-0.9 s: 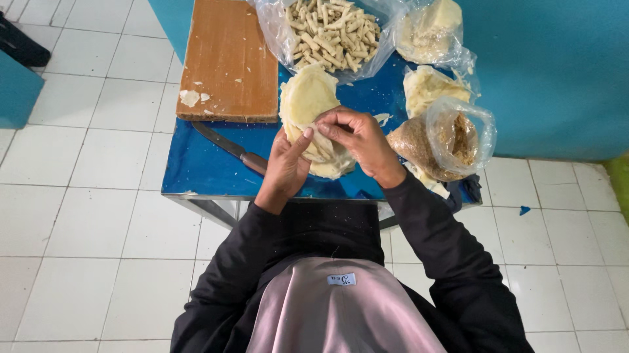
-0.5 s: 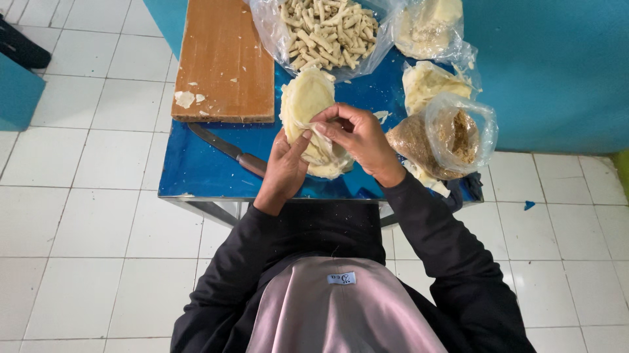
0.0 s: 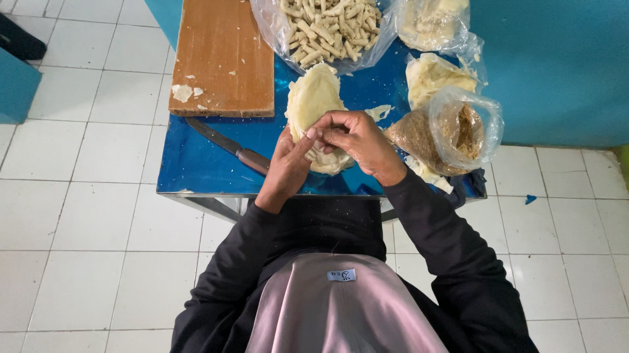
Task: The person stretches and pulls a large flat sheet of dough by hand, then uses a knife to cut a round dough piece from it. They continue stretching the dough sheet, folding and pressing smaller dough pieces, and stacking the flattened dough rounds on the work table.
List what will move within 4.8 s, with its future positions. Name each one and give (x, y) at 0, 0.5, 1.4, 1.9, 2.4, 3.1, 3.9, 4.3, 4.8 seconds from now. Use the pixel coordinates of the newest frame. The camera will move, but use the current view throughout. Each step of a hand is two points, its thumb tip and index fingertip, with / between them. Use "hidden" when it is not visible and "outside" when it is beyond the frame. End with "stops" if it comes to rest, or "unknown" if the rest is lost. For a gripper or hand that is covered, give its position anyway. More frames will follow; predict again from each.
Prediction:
stack of round pale yellow dough sheets: (313, 108) (307, 114) (287, 121) (282, 117) (228, 105) (241, 101) (294, 102) (302, 110) (268, 114)
thin round dough sheet: (317, 112) (326, 124) (328, 128) (328, 130) (387, 106) (326, 135) (328, 153) stops
thin round dough sheet: hidden hidden hidden hidden hidden hidden (320, 117) (328, 118) (353, 113)
left hand: (310, 131)/(317, 110) (298, 130)/(311, 112) (260, 118)/(275, 108) (250, 118)/(266, 104) (188, 116)/(206, 93) (189, 116)/(217, 89) (293, 114)/(295, 96) (293, 115)/(298, 98) (234, 111)/(251, 95)
right hand: (317, 131)/(312, 134) (339, 113)/(334, 117) (350, 111)/(342, 108) (353, 126)/(336, 116) (414, 93)/(401, 82) (317, 171)/(307, 148) (323, 103)/(319, 103) (337, 105)/(325, 98) (396, 98)/(383, 90)

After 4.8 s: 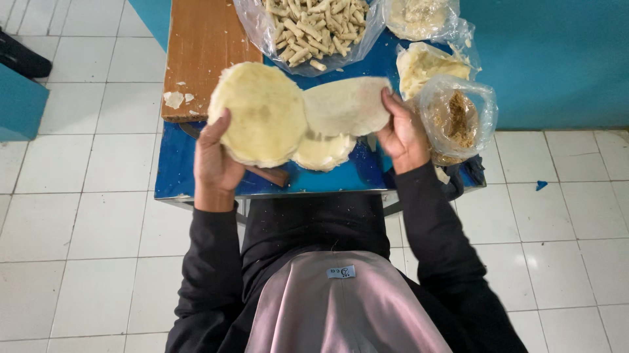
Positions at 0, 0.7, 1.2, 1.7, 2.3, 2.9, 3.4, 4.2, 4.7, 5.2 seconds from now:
stack of round pale yellow dough sheets: (258, 114) (220, 100) (235, 93) (236, 96) (281, 88) (292, 105) (293, 113) (296, 118) (288, 128) (262, 121)
thin round dough sheet: (346, 107) (318, 131) (313, 138) (316, 137) (317, 159) (317, 159) (317, 159) hidden hidden hidden
thin round dough sheet: hidden hidden hidden hidden hidden (318, 110) (315, 118) (322, 126) (325, 139) (330, 131)
left hand: (223, 112)/(240, 96) (174, 112)/(199, 85) (191, 108)/(215, 80) (190, 114)/(217, 86) (250, 106)/(280, 86) (282, 115)/(287, 94) (287, 118)/(292, 99) (288, 123)/(294, 105) (265, 118)/(282, 108) (221, 111)/(242, 96)
right hand: (389, 89)/(375, 82) (322, 159)/(307, 146) (303, 125)/(294, 117) (299, 130)/(295, 114) (277, 123)/(284, 106) (331, 93)/(326, 95) (331, 106)/(317, 94) (321, 112)/(312, 103) (339, 117)/(322, 110) (364, 127)/(347, 120)

